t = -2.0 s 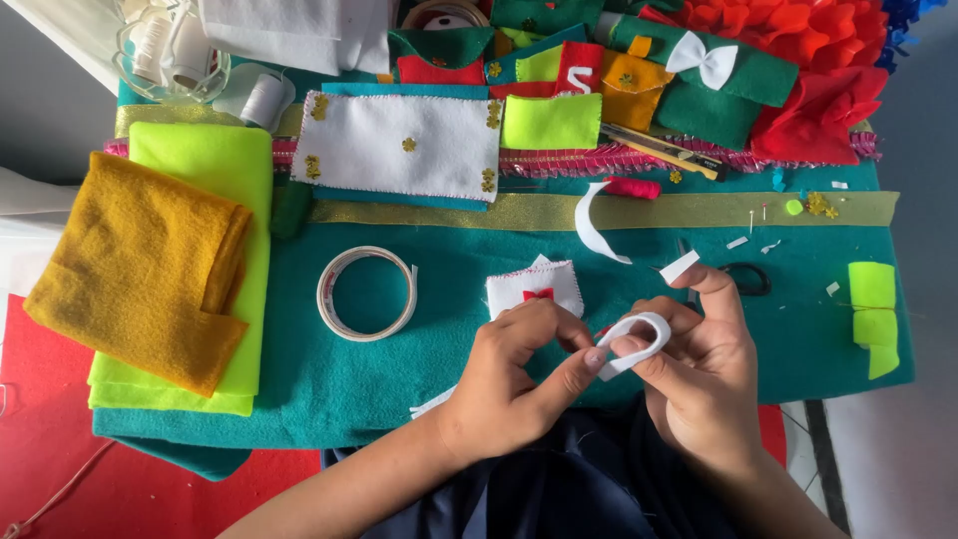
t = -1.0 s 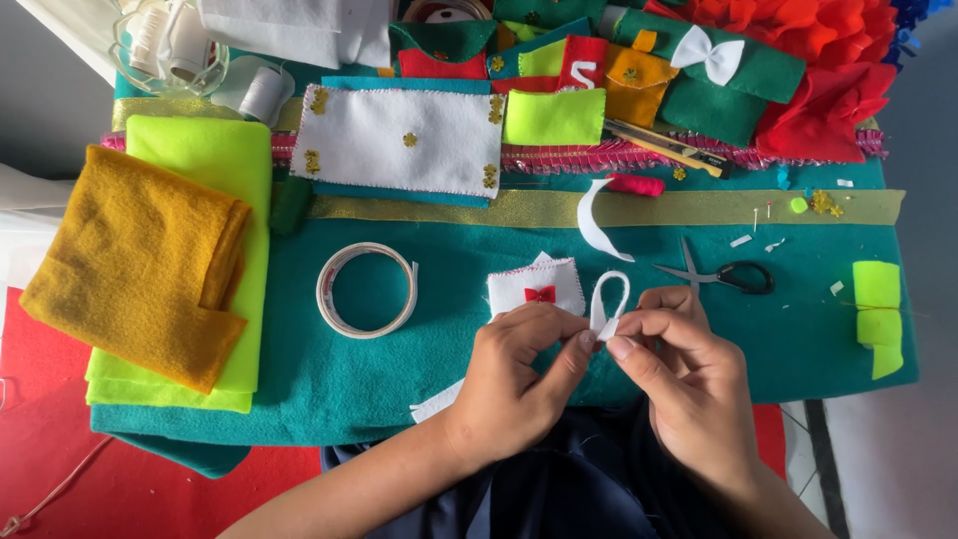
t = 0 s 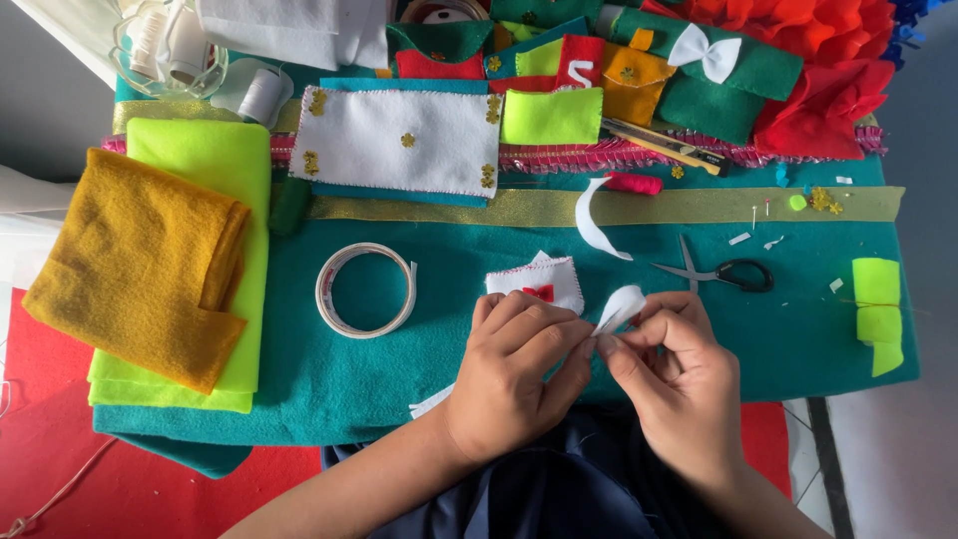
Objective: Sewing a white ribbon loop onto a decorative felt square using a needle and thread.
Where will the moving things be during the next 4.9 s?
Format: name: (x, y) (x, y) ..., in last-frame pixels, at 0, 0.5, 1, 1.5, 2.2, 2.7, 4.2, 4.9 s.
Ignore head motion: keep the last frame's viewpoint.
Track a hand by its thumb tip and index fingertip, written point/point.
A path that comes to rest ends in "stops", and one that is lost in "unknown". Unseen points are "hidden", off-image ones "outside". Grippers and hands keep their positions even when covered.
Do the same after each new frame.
white felt ribbon loop: (618, 310) (608, 308) (613, 321) (620, 304) (620, 310) (612, 322) (586, 274) (597, 276)
black-handled scissors: (711, 277) (711, 277) (711, 277) (711, 277) (711, 277) (711, 277) (701, 310) (652, 368)
left hand: (590, 337)/(591, 334) (576, 327)/(573, 341) (580, 333)/(583, 348) (596, 345)/(595, 342) (607, 347)/(610, 341) (582, 331)/(593, 351) (575, 309)/(569, 310) (592, 314)/(582, 320)
right hand: (607, 346)/(614, 350) (659, 310)/(643, 305) (644, 331)/(621, 357) (610, 332)/(612, 314) (617, 330)/(622, 317) (615, 331)/(620, 319) (698, 342)/(736, 294) (645, 413)/(649, 377)

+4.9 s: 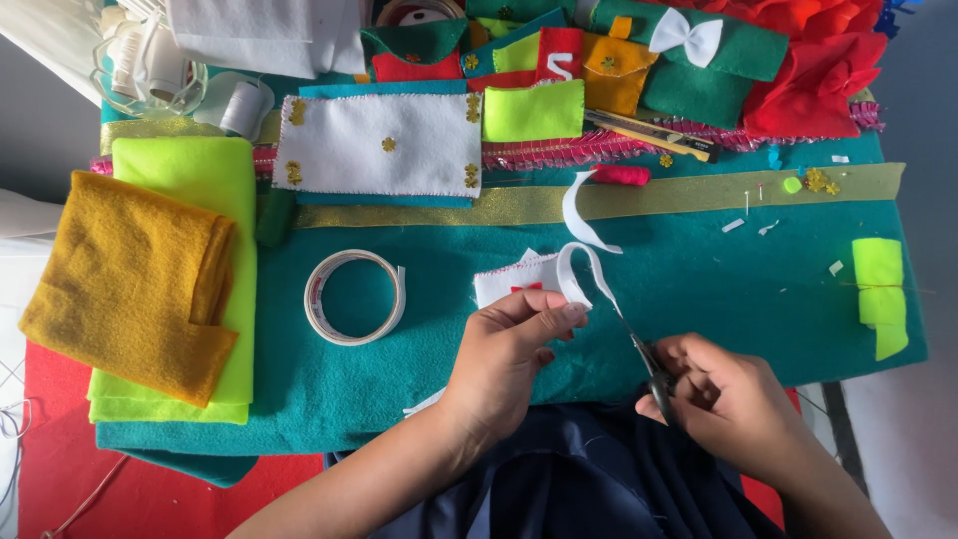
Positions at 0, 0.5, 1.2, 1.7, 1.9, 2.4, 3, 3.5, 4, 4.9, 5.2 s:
white felt ribbon loop: (584, 271) (593, 272) (588, 270) (585, 269) (583, 270) (601, 280) (617, 314) (631, 310) (604, 314) (591, 325) (585, 319)
black-handled scissors: (647, 361) (635, 371) (631, 362) (631, 357) (635, 349) (707, 296) stops
left hand: (580, 309)/(570, 316) (586, 314)/(581, 312) (584, 311)/(578, 312) (583, 310)/(577, 313) (584, 311)/(575, 312) (593, 322)/(587, 325) (614, 359)/(599, 357) (611, 346)/(577, 259) (620, 353)/(575, 271) (590, 355)/(618, 299) (592, 355)/(638, 310)
right hand: (643, 407)/(646, 370) (626, 408)/(635, 387) (620, 404)/(638, 370) (615, 395)/(634, 363) (626, 385)/(642, 357) (721, 335)/(732, 333) (636, 349)/(616, 328) (628, 335)/(636, 316) (634, 354)/(632, 344) (622, 358)/(618, 353) (628, 358)/(625, 365)

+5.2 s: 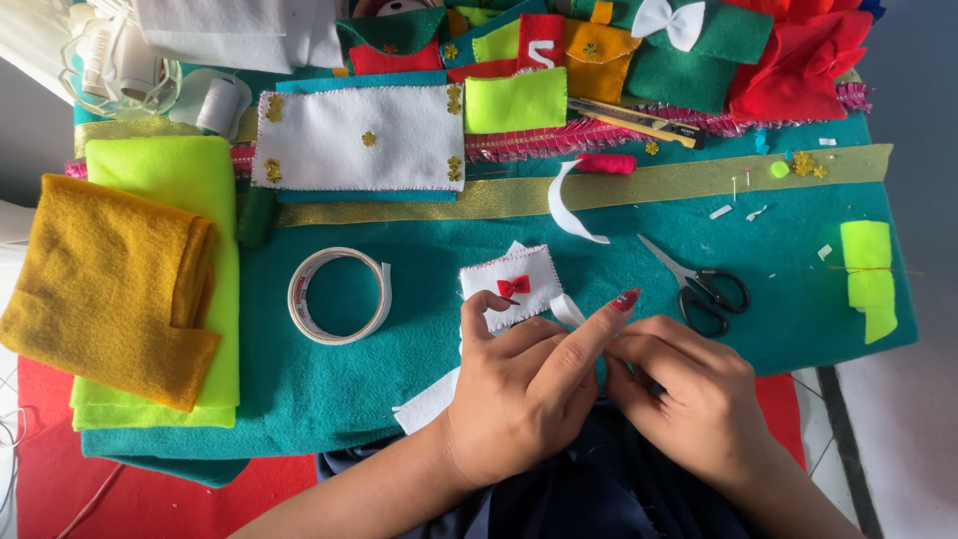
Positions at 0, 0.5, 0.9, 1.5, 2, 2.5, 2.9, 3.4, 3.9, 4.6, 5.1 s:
white felt ribbon loop: (569, 313) (567, 310) (581, 318) (590, 317) (577, 303) (597, 300) (592, 317) (585, 293) (588, 283) (576, 293) (571, 291)
left hand: (576, 350)/(620, 302) (582, 338)/(608, 285) (588, 343)/(607, 284) (589, 339)/(602, 266) (573, 331)/(648, 297) (580, 334)/(603, 254) (583, 334)/(603, 259) (575, 325)/(644, 297) (578, 321)/(621, 268) (593, 327)/(627, 281) (586, 321)/(623, 276)
right hand: (613, 351)/(610, 358) (610, 348)/(605, 349) (626, 343)/(619, 355) (613, 346)/(616, 348) (599, 330)/(642, 369) (620, 340)/(613, 339) (614, 338)/(609, 338) (600, 330)/(633, 348) (619, 335)/(610, 340) (622, 335)/(620, 347) (613, 332)/(616, 349)

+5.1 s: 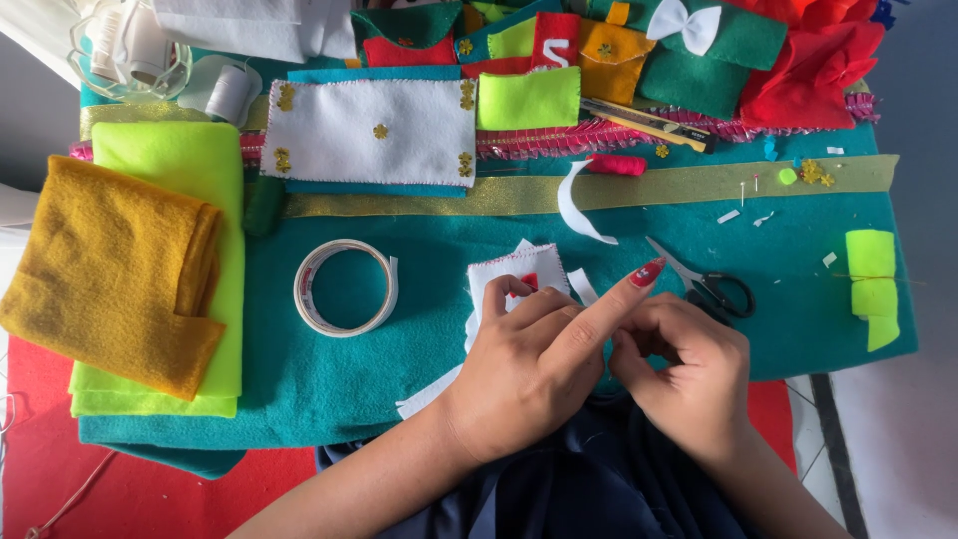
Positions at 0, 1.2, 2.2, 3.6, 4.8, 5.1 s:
white felt ribbon loop: (582, 289) (599, 304) (591, 304) (602, 312) (600, 318) (606, 325)
left hand: (598, 319)/(639, 275) (590, 321)/(598, 248) (591, 342)/(567, 223) (588, 351)/(566, 209) (573, 328)/(549, 209) (561, 346)/(583, 237)
right hand: (623, 331)/(625, 348) (622, 336)/(619, 346) (619, 341)/(616, 345) (621, 338)/(618, 353) (622, 337)/(617, 332) (632, 333)/(622, 329)

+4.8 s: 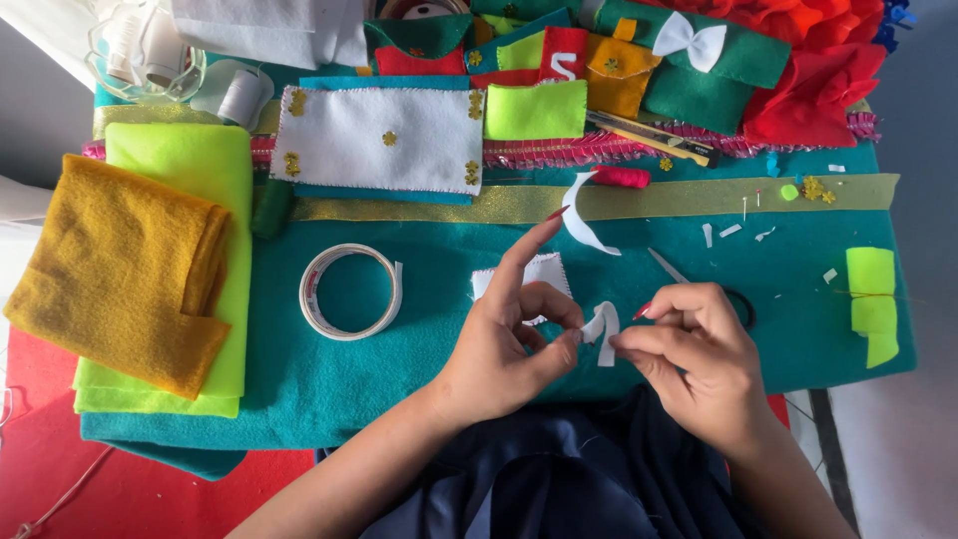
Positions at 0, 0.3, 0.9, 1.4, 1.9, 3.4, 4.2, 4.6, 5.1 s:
white felt ribbon loop: (603, 326) (609, 334) (598, 333) (596, 333) (606, 315) (620, 322) (609, 319) (612, 308) (603, 299)
left hand: (576, 337)/(555, 218) (564, 354)/(589, 246) (569, 351)/(586, 246) (567, 360)/(597, 261) (570, 335)/(531, 246) (604, 351)/(613, 352) (591, 346)/(600, 334) (598, 343)/(600, 330) (584, 327)/(595, 337)
right hand: (624, 346)/(619, 341) (634, 342)/(625, 338) (599, 350)/(599, 340) (593, 349)/(603, 340) (638, 336)/(660, 318) (621, 332)/(618, 326) (612, 340)/(582, 315) (617, 317)/(610, 320) (594, 333)/(592, 323)

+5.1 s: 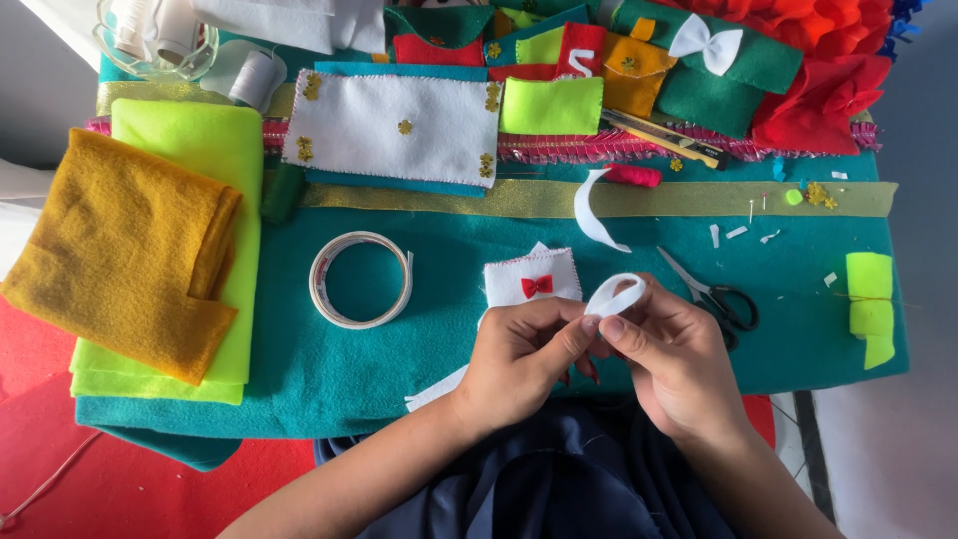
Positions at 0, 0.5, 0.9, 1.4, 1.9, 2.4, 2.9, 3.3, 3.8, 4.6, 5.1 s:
white felt ribbon loop: (615, 295) (586, 277) (594, 290) (649, 263) (610, 267) (594, 278) (591, 271) (607, 274) (633, 288) (621, 298) (614, 304)
white felt square with red bow: (533, 283) (533, 283) (533, 283) (541, 284) (558, 298) (564, 303) (576, 307) (582, 313) (581, 309) (584, 314) (584, 318)
left hand: (597, 321)/(607, 332) (575, 304)/(586, 310) (589, 314)/(593, 330) (560, 293)/(547, 246) (558, 310)/(562, 308) (561, 316)/(566, 315) (566, 320)/(573, 322) (569, 321)/(577, 323) (571, 320)/(579, 319) (575, 322)/(581, 326) (580, 327)/(586, 329)
right hand: (604, 328)/(602, 319) (584, 323)/(585, 298) (589, 322)/(580, 311) (635, 276)/(638, 276) (597, 279)/(605, 291) (593, 291)/(596, 288) (606, 287)/(603, 281) (606, 287)/(624, 260) (618, 291)/(617, 285) (605, 304)/(605, 295) (596, 305)/(597, 298)

